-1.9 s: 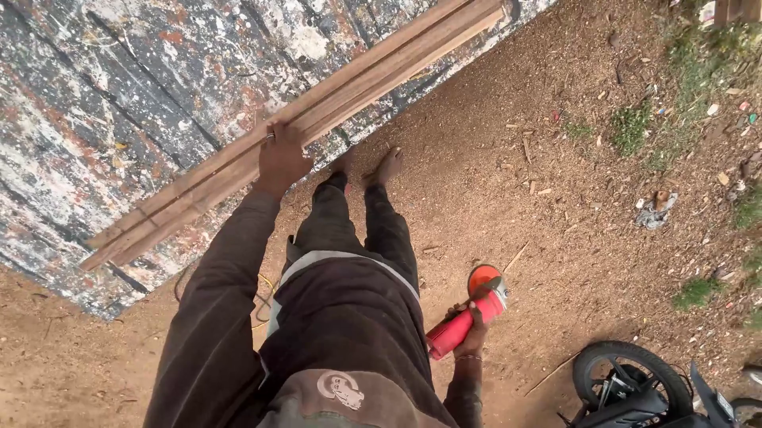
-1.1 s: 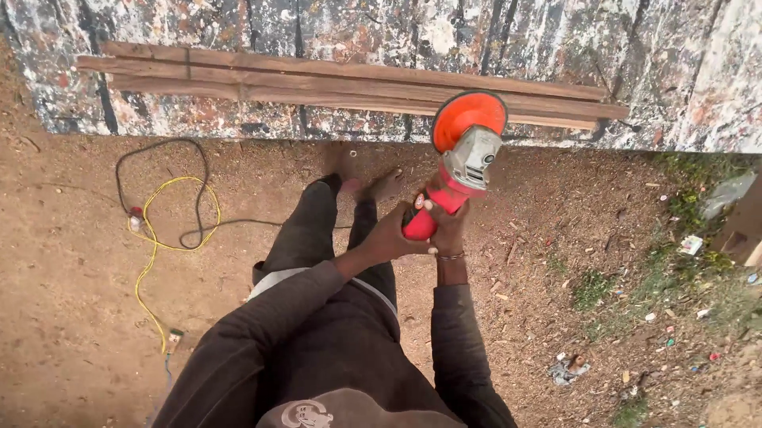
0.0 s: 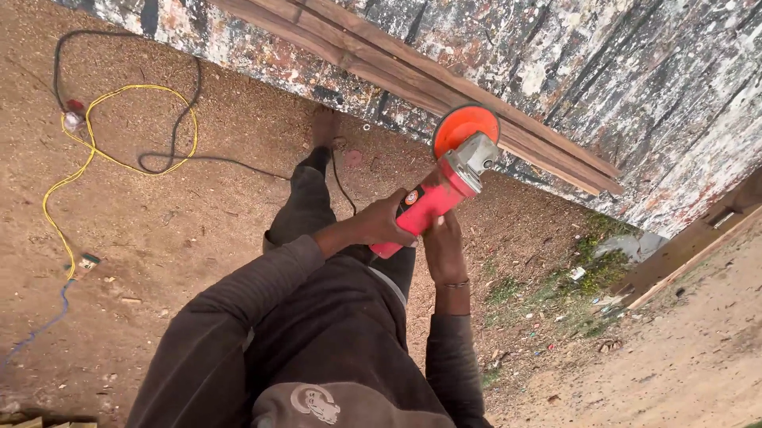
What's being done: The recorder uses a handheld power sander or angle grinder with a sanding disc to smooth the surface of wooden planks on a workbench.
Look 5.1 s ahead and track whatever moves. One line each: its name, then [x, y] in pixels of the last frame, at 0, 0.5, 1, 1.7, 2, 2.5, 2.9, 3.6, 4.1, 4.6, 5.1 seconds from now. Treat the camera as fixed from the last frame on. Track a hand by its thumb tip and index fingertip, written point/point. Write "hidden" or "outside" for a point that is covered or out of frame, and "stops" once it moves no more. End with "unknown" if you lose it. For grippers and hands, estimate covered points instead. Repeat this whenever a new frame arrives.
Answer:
red angle grinder with orange sanding disc: [443, 188] [467, 198] [505, 189] [478, 172] [441, 138] [310, 67] [396, 114] [456, 135] [344, 82] [446, 153] [351, 81]
left hand: [413, 244]/[413, 195] [453, 250]/[444, 208] [457, 239]/[444, 220] [474, 198]/[466, 183] [442, 169]/[429, 153] [325, 97]/[333, 99] [402, 147]/[398, 143] [449, 168]/[429, 152] [352, 118]/[351, 118] [441, 183]/[432, 168] [353, 114]/[348, 96]
right hand: [432, 215]/[436, 195] [454, 212]/[458, 195] [492, 196]/[498, 186] [465, 176]/[472, 163] [424, 145]/[428, 135] [289, 81]/[294, 63] [374, 125]/[378, 117] [446, 136]/[441, 132] [325, 95]/[332, 82] [431, 158]/[431, 151] [332, 87]/[337, 80]

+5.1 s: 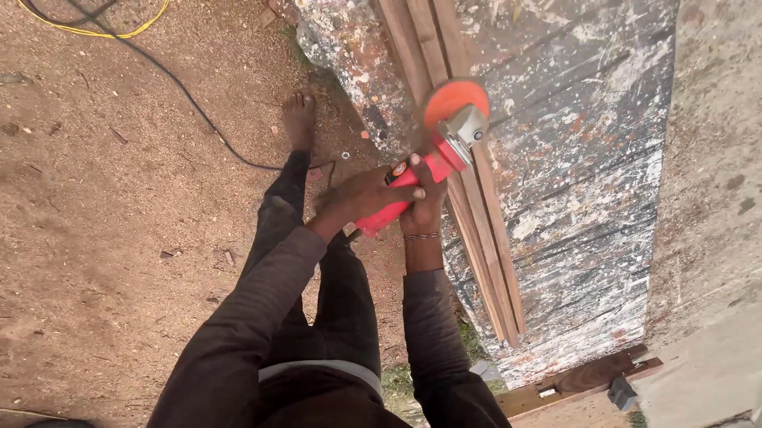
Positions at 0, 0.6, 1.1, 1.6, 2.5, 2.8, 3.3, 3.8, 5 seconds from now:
red angle grinder with orange sanding disc: [436, 163] [387, 70] [403, 39] outside outside [419, 114] [461, 292] [442, 185] [462, 291]
left hand: [419, 196]/[407, 163] [371, 110]/[370, 101] [387, 83]/[380, 90] outside [367, 34]/[367, 46] [401, 159]/[394, 152] [445, 316]/[429, 286] [417, 216]/[405, 195] [445, 303]/[432, 286]
right hand: [420, 158]/[424, 152] [363, 63]/[365, 62] [384, 32]/[386, 29] outside outside [404, 109]/[410, 102] [461, 290]/[457, 280] [439, 184]/[443, 175] [463, 290]/[460, 280]

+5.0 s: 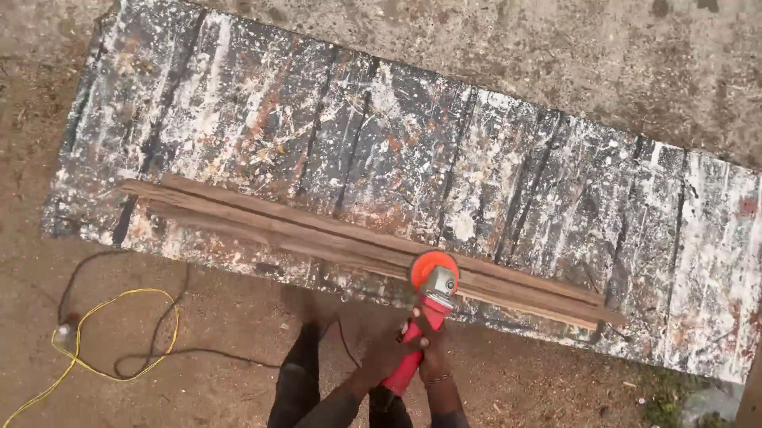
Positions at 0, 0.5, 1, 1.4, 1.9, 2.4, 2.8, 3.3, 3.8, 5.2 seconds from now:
red angle grinder with orange sanding disc: [429, 314] [377, 293] [409, 303] [333, 273] [173, 226] [318, 279] [488, 331] [488, 319] [531, 339] [612, 366]
left hand: [421, 337]/[415, 332] [375, 321]/[375, 318] [404, 331]/[402, 317] [328, 304]/[335, 298] [181, 252]/[205, 258] [319, 318]/[325, 316] [479, 360]/[468, 344] [476, 350]/[466, 340] [516, 367]/[504, 362] [595, 389]/[574, 383]
right hand: [416, 313]/[415, 307] [361, 295]/[366, 282] [396, 300]/[387, 303] [322, 274]/[324, 274] [146, 234]/[165, 219] [293, 282]/[308, 272] [479, 330]/[482, 321] [488, 323]/[489, 311] [535, 340]/[534, 330] [621, 363]/[612, 354]

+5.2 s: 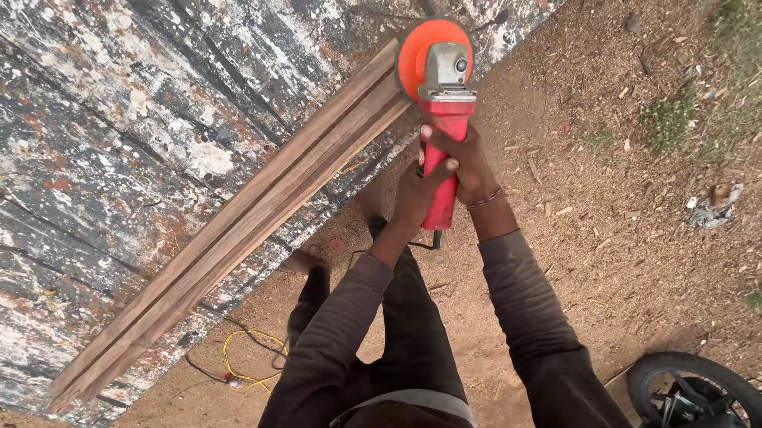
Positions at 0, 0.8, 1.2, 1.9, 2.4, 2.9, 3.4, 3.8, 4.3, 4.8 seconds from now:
red angle grinder with orange sanding disc: [444, 125] [296, 245] [322, 235] [232, 312] [307, 238] [433, 119] [346, 193] [175, 331] [153, 372] [279, 262]
left hand: [449, 167]/[442, 166] [319, 274]/[324, 260] [345, 264]/[348, 252] [259, 328]/[268, 310] [331, 261]/[338, 251] [438, 163]/[437, 158] [363, 224]/[364, 212] [211, 343]/[220, 329] [193, 371]/[197, 359] [282, 299]/[303, 268]
right hand: [424, 138]/[426, 119] [272, 270]/[283, 239] [298, 262]/[308, 230] [201, 347]/[214, 310] [281, 271]/[288, 242] [413, 139]/[417, 121] [322, 211]/[322, 196] [153, 367]/[159, 345] [130, 414]/[142, 380] [269, 268]/[275, 256]

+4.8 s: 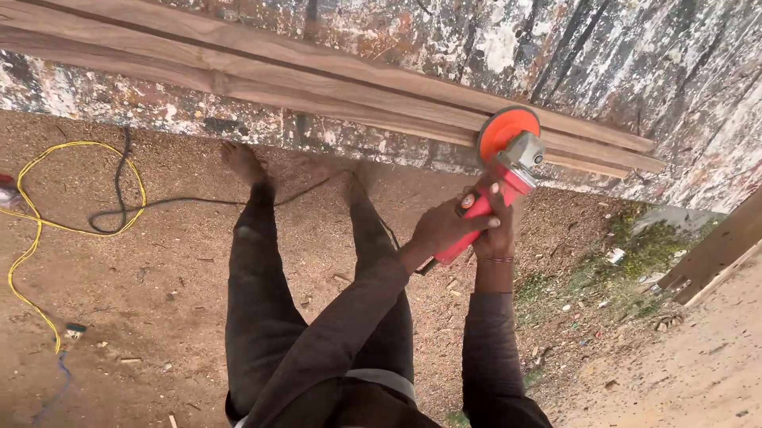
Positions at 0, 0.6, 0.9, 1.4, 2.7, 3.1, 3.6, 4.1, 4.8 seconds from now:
red angle grinder with orange sanding disc: [495, 190] [106, 102] outside [22, 133] [211, 163] [319, 184] [312, 181] [360, 193] [509, 221]
left hand: [487, 221]/[468, 205] [141, 150]/[171, 150] [20, 166]/[59, 159] [75, 177]/[110, 177] [239, 199]/[253, 194] [332, 215]/[331, 205] [326, 215]/[328, 201] [370, 224]/[372, 217] [505, 246]/[498, 239]
right hand: [492, 188]/[479, 180] [51, 122]/[70, 104] outside outside [163, 186]/[174, 165] [292, 201]/[300, 180] [288, 203]/[297, 178] [337, 211]/[344, 188] [507, 236]/[505, 215]

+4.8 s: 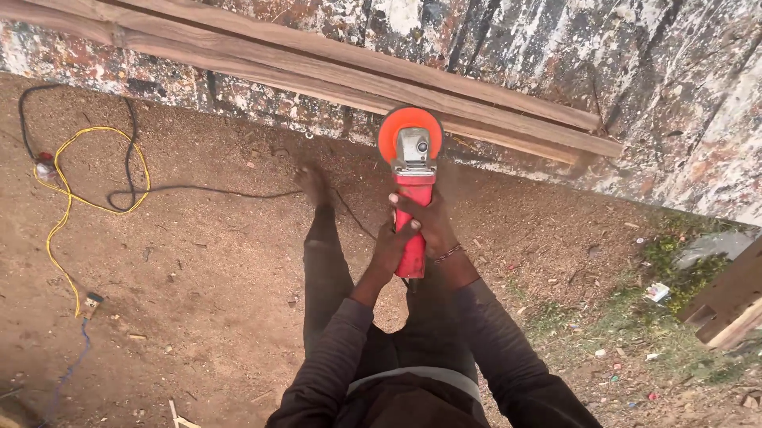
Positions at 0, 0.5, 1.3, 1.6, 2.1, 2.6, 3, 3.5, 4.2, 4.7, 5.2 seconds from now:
red angle grinder with orange sanding disc: [414, 191] [467, 207] [547, 227] [566, 235] [587, 244] [576, 207] [564, 198] [500, 179] [383, 155] [294, 141] [153, 111]
left hand: [415, 222]/[417, 218] [464, 237]/[459, 226] [536, 254]/[525, 250] [554, 271]/[531, 258] [529, 249]/[556, 226] [519, 213]/[543, 188] [515, 199]/[536, 176] [448, 178]/[465, 153] [331, 154]/[349, 124] [242, 149]/[251, 118] [110, 113]/[111, 81]
right hand: [393, 199]/[403, 181] [456, 214]/[462, 197] [543, 230]/[544, 215] [568, 239]/[563, 228] [583, 238]/[575, 228] [574, 202]/[563, 191] [562, 190]/[555, 181] [500, 169]/[496, 158] [381, 145]/[379, 139] [288, 130]/[285, 124] [148, 97]/[151, 91]

